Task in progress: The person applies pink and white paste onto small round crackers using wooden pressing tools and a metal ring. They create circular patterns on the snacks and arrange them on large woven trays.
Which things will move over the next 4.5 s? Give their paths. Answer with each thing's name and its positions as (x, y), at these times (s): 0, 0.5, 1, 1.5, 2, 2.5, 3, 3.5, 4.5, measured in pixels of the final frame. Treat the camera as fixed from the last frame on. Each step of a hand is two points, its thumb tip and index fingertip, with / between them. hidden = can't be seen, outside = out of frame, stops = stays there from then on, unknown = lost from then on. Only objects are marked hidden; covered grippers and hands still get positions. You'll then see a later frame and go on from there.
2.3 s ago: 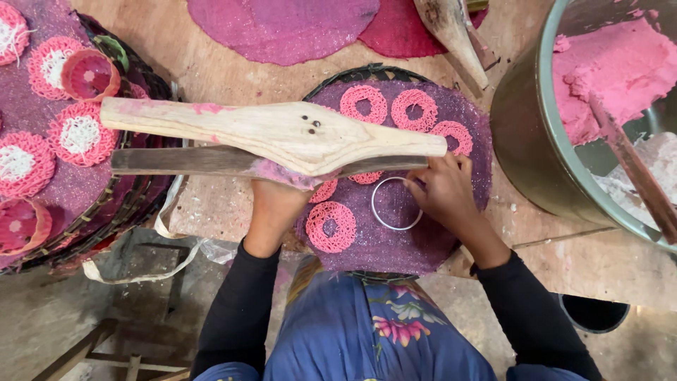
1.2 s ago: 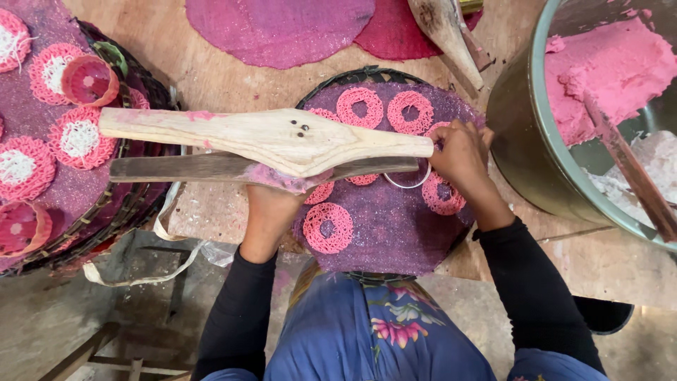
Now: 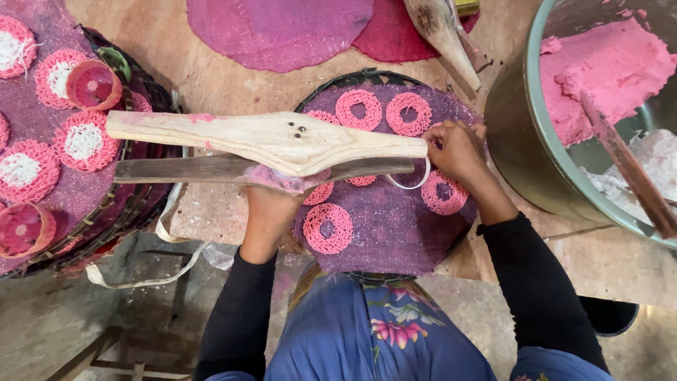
light wooden press plunger: (291, 141) (293, 141) (271, 150) (217, 151) (178, 185) (343, 217) (570, 244) (567, 249) (547, 174)
dark wooden press handle with metal barrel: (270, 174) (271, 174) (243, 185) (216, 194) (190, 233) (299, 230) (493, 217) (496, 211) (475, 167)
woven tray with purple cloth and pink rings: (385, 175) (386, 175) (388, 175) (385, 173) (379, 176) (396, 173) (399, 174) (367, 181) (353, 173)
left hand: (327, 172)/(315, 150) (327, 175)/(310, 149) (307, 174)/(284, 146) (277, 169)/(258, 148) (250, 193)/(222, 174) (346, 245)/(339, 214) (322, 89)/(317, 77) (276, 131)/(268, 133) (293, 257)/(294, 263)
right hand: (422, 147)/(426, 145) (423, 146)/(429, 146) (385, 248)/(387, 241) (360, 284)/(360, 270) (426, 274)/(411, 264) (457, 258)/(449, 212) (462, 285)/(456, 246) (465, 278)/(468, 239) (470, 236)/(463, 199)

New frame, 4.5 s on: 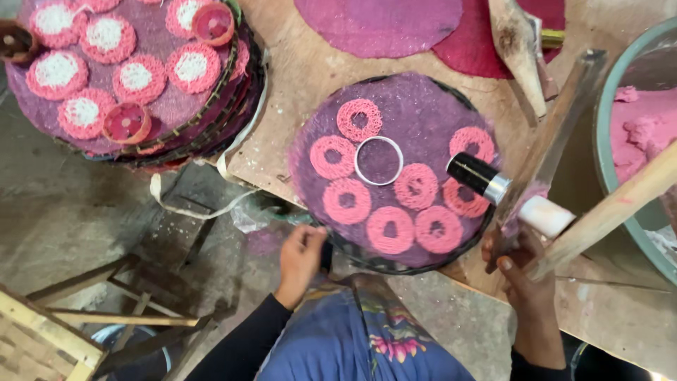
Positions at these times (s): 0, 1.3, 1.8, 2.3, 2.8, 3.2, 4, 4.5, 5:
light wooden press plunger: (598, 222) (419, 144) (425, 148) (414, 142) (438, 151) (441, 116) (303, 113) (308, 115) (327, 114)
dark wooden press handle with metal barrel: (524, 196) (381, 150) (392, 158) (363, 129) (405, 165) (394, 121) (239, 114) (246, 114) (272, 116)
thin white ring: (379, 161) (379, 161) (379, 161) (379, 161) (379, 161) (379, 161) (415, 132) (440, 127) (429, 139)
left hand: (321, 229)/(319, 237) (301, 50)/(322, 74) (311, 68)/(329, 84) (301, 54)/(315, 79) (285, 62)/(334, 51) (428, 146)/(432, 115) (344, 146)/(332, 115) (347, 149)/(333, 114) (362, 149)/(350, 115)
right hand: (499, 260)/(501, 225) (451, 188)/(450, 192) (453, 183)/(471, 208) (432, 180)/(451, 179) (460, 191)/(472, 200) (518, 132)/(480, 163) (416, 170)/(434, 101) (446, 154)/(447, 120) (481, 149)/(473, 132)

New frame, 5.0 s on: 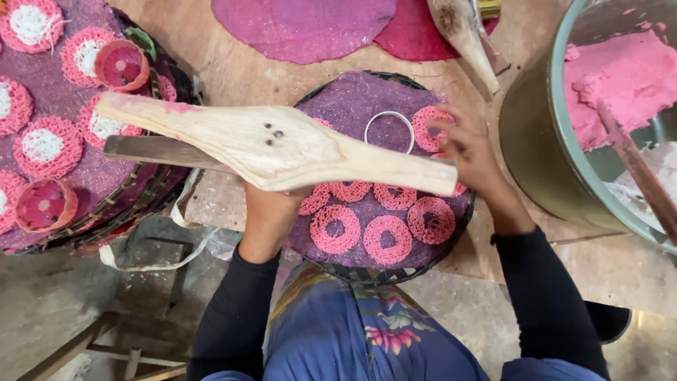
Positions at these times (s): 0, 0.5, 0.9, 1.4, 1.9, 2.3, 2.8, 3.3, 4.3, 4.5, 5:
light wooden press plunger: (275, 146) (487, 163) (530, 108) (563, 153) (525, 313) (565, 332) (573, 258) (457, 169) (575, 251) (658, 220) (531, 131)
dark wooden press handle with metal barrel: (217, 161) (440, 181) (492, 113) (511, 148) (475, 290) (505, 301) (507, 247) (480, 243) (402, 233) (415, 247) (437, 280)
woven tray with purple cloth and pink rings: (376, 178) (376, 178) (364, 182) (344, 176) (366, 177) (370, 173) (381, 166) (381, 174) stops
left hand: (320, 174)/(300, 142) (400, 253)/(390, 239) (352, 292)/(354, 299) (286, 249)/(283, 238) (277, 158)/(287, 139) (308, 92)/(321, 85) (376, 60)/(383, 58) (466, 194)/(489, 148) (393, 264)/(418, 222) (414, 274)/(435, 225) (467, 261)/(477, 214)
right hand: (439, 145)/(428, 129) (436, 238)/(441, 216) (472, 166)/(473, 162) (479, 205)/(480, 203) (431, 325)/(427, 320) (447, 330)/(452, 317) (469, 294)/(481, 285) (491, 246)/(512, 195) (651, 240)/(672, 235) outside (564, 143)/(548, 140)

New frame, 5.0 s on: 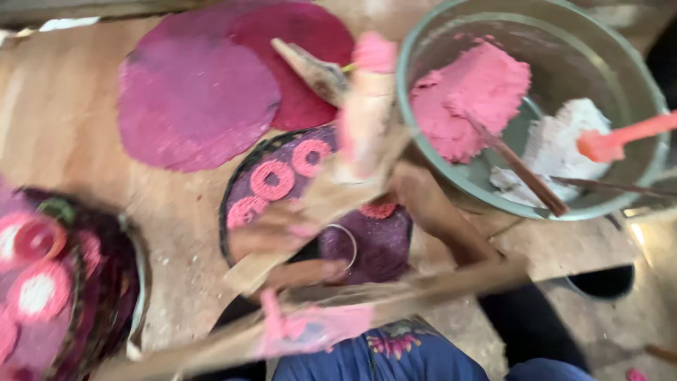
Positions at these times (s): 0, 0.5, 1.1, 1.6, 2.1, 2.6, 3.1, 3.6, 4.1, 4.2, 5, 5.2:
light wooden press plunger: (344, 180) (309, 167) (306, 164) (285, 186) (294, 177) (275, 195) (254, 147) (199, 164) (214, 157) (213, 157) (349, 266) (342, 278)
dark wooden press handle with metal barrel: (317, 326) (351, 267) (361, 252) (359, 265) (351, 272) (328, 273) (307, 212) (299, 234) (285, 230) (287, 229) (199, 230) (227, 217)
brown wooden spatula: (513, 161) (523, 126) (531, 98) (535, 71) (497, 122) (517, 121) (395, 214) (329, 224) (364, 213) (361, 223) (446, 177) (446, 177)
left hand: (344, 296)/(328, 259) (338, 239)/(296, 226) (342, 235)/(299, 225) (329, 261)/(311, 254) (334, 250)/(291, 245) (321, 238)/(295, 233) (288, 157)/(264, 160) (288, 186)/(273, 180) (261, 175)/(232, 179) (254, 172)/(226, 177) (271, 124)/(260, 107) (268, 151)/(263, 135)
right hand: (402, 165)/(395, 166) (525, 132)/(525, 134) (486, 103)/(489, 99) (497, 73)/(499, 74) (464, 124)/(462, 125) (506, 118)/(502, 119) (421, 211)/(404, 221) (383, 240)/(356, 207) (400, 220)/(395, 209) (395, 229)/(400, 229) (373, 232)/(326, 252) (384, 226)/(304, 260)

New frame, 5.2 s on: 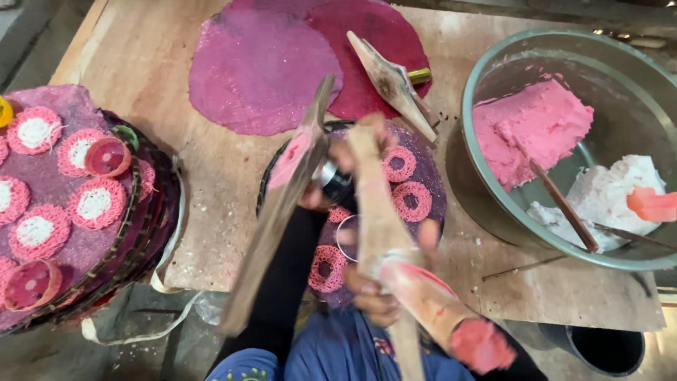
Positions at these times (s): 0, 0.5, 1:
light wooden press plunger: (391, 265) (546, 245) (526, 264)
dark wooden press handle with metal barrel: (296, 175) (366, 235) (375, 263)
left hand: (354, 121)/(353, 104) (378, 225)/(375, 196) (405, 288)/(391, 255)
right hand: (445, 226)/(351, 238) (525, 263)/(560, 193) (488, 307)/(510, 227)

